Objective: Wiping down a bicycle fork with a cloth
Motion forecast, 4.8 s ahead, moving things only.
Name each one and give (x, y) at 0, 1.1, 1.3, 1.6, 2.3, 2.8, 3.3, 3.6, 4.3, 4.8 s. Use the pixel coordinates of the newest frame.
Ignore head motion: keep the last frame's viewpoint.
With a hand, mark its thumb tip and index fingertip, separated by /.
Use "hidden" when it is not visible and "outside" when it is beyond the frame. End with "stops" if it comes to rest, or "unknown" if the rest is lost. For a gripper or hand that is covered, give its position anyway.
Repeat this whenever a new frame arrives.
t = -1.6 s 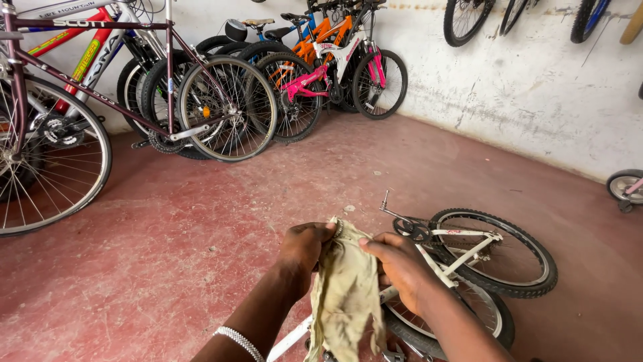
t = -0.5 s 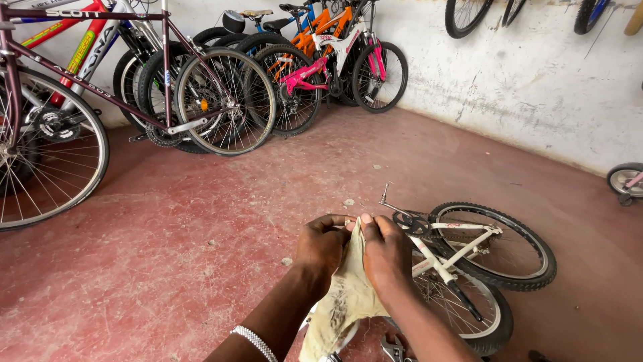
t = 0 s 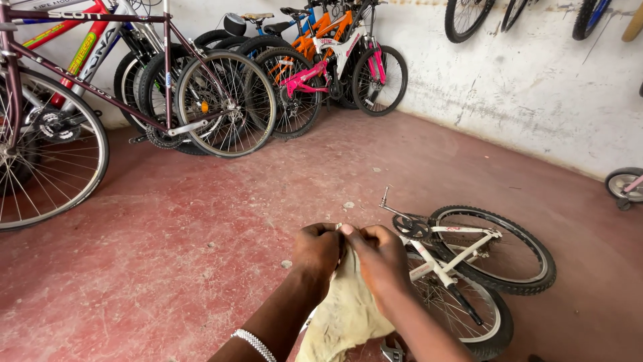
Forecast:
stained beige cloth: (344, 307) (344, 299) (348, 297) (349, 310) (345, 314) (361, 299) (369, 295) (359, 291) stops
left hand: (338, 237)/(346, 234) (337, 231)/(349, 227) (351, 231)/(360, 230) (347, 236)/(352, 245) (347, 237)/(359, 241) (346, 224)/(356, 221) (333, 222)/(340, 219) (344, 223)/(346, 228) (347, 225)/(350, 234) (341, 226)/(347, 227)
right hand: (346, 230)/(349, 241) (349, 230)/(354, 230) (365, 228)/(366, 226) (357, 229)/(358, 236) (356, 233)/(360, 237) (386, 221)/(381, 243) (383, 229)/(384, 232) (379, 229)/(376, 232) (361, 229)/(361, 229) (365, 222)/(354, 222)

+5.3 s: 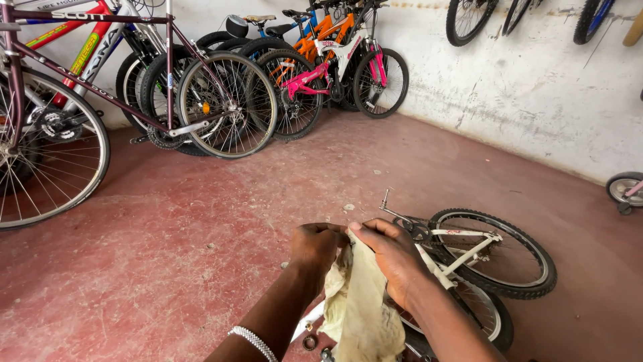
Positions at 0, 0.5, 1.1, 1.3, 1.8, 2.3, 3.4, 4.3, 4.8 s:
stained beige cloth: (362, 300) (355, 304) (358, 310) (327, 308) (340, 309) (343, 303) (337, 304) (332, 297) (339, 298)
metal ball bearing ring: (354, 232) (355, 233) (335, 230) (338, 229) (343, 229) (335, 218) hidden hidden hidden
left hand: (338, 242)/(348, 235) (346, 233)/(348, 234) (328, 231)/(330, 236) (331, 227)/(337, 238) (335, 227)/(338, 234) (326, 219)/(331, 223) (343, 239)/(340, 240) (329, 236)/(334, 236) (339, 243)/(345, 252)
right hand: (355, 227)/(353, 238) (355, 245)/(358, 237) (359, 224)/(359, 269) (350, 280)/(357, 275) (352, 274)/(355, 269) (354, 273)/(358, 274) (352, 251)/(355, 239) (347, 246)/(342, 243) (356, 227)/(352, 235)

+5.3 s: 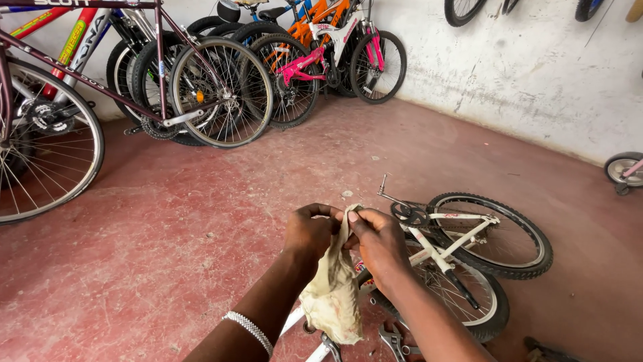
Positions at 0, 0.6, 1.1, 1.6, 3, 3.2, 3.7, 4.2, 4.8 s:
stained beige cloth: (334, 282) (337, 281) (350, 288) (342, 280) (340, 281) (341, 279) (347, 274) (348, 280) (346, 282)
left hand: (337, 221)/(341, 216) (344, 212)/(343, 213) (352, 227)/(351, 223) (339, 225)/(341, 222) (332, 217)/(334, 219) (340, 217)/(343, 216) (332, 218)/(334, 218) (347, 228)/(350, 223) (351, 219)/(352, 219)
right hand: (352, 215)/(344, 223) (352, 213)/(354, 216) (364, 222)/(363, 233) (347, 212)/(350, 219) (360, 213)/(364, 219) (349, 216)/(355, 216) (372, 208)/(369, 209) (361, 221)/(361, 226) (366, 206)/(365, 210)

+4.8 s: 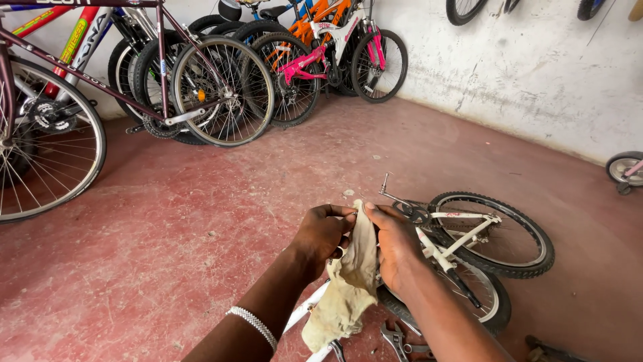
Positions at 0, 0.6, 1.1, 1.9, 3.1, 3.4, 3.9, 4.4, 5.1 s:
stained beige cloth: (348, 280) (334, 253) (384, 254) (391, 262) (389, 228) (360, 245) (359, 246) (372, 241) (368, 243)
metal ball bearing ring: hidden hidden hidden (350, 231) (355, 221) (357, 219) (360, 216) (363, 213) (367, 213)
metal ball bearing ring: (339, 252) (332, 258) (327, 262) hidden hidden hidden hidden hidden hidden
left hand: (353, 218)/(354, 217) (286, 180)/(296, 164) (350, 234)/(355, 228) (347, 228)/(346, 224) (353, 216)/(351, 215) (349, 230)/(348, 225) (337, 227)/(341, 222) (363, 231)/(363, 220) (355, 229)/(360, 221)
right hand: (367, 204)/(367, 209) (340, 259)/(336, 259) (410, 209)/(406, 208) (373, 223)/(380, 231) (388, 221)/(401, 210) (360, 218)/(355, 222) (350, 221)/(357, 216) (378, 213)/(373, 205) (377, 211)/(371, 210)

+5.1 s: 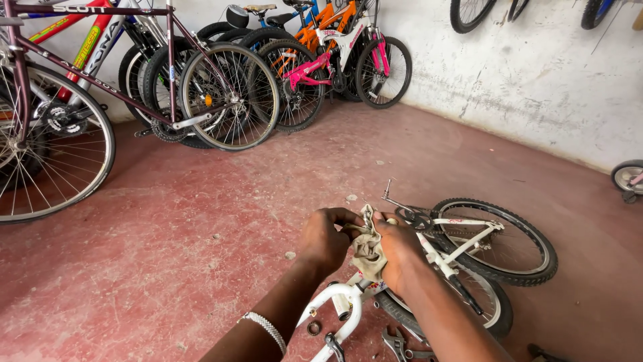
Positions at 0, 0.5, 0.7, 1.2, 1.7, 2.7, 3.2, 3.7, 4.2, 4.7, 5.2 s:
stained beige cloth: (370, 248) (375, 251) (372, 248) (378, 253) (368, 257) (354, 260) (352, 253) (369, 253) (367, 259) (375, 253) (379, 251)
metal ball bearing ring: (369, 218) (371, 225) (366, 224) (354, 222) (349, 231) hidden hidden (349, 229) (347, 229) (356, 229) (357, 218)
metal ball bearing ring: hidden hidden hidden hidden hidden (331, 272) (327, 260) (330, 260) (326, 258) (333, 268) (334, 258)
left hand: (357, 235)/(362, 227) (365, 242)/(367, 233) (366, 232)/(362, 227) (347, 222)/(350, 221) (347, 224)/(347, 224) (336, 233)/(341, 237) (341, 225)/(346, 229) (345, 220)/(345, 225) (344, 216)/(346, 221) (351, 233)/(355, 223) (358, 230)/(355, 222)
right hand: (379, 217)/(373, 215) (383, 216)/(379, 220) (363, 217)/(363, 219) (364, 217)/(371, 226) (354, 226)/(368, 232) (345, 235)/(348, 247) (349, 225)/(353, 229) (360, 226)/(365, 221) (356, 226)/(360, 230) (359, 223)/(378, 224) (370, 224)/(377, 217)

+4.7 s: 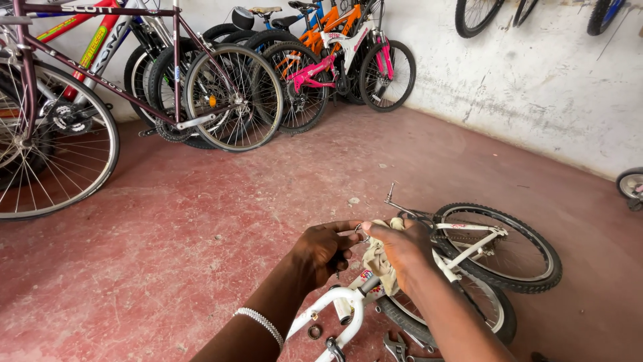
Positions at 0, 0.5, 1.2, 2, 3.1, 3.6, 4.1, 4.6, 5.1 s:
stained beige cloth: (379, 256) (383, 255) (374, 253) (374, 261) (375, 246) (366, 265) (372, 267) (369, 272) (376, 268)
metal ball bearing ring: (337, 271) (338, 262) hidden hidden (351, 263) hidden hidden hidden hidden
left hand: (355, 236)/(359, 226) (362, 233)/(359, 225) (362, 231)/(351, 213) (354, 242)/(357, 222) (349, 214)/(355, 219) (346, 216)/(352, 231) (359, 225)/(361, 238) (350, 226)/(357, 236) (355, 224)/(364, 236)
right hand: (363, 227)/(382, 227) (375, 228)/(382, 221) (371, 202)/(377, 221) (356, 233)/(362, 231) (367, 215)/(370, 212) (354, 231)/(354, 232) (375, 226)/(378, 233) (360, 229)/(360, 240) (371, 227)/(374, 229)

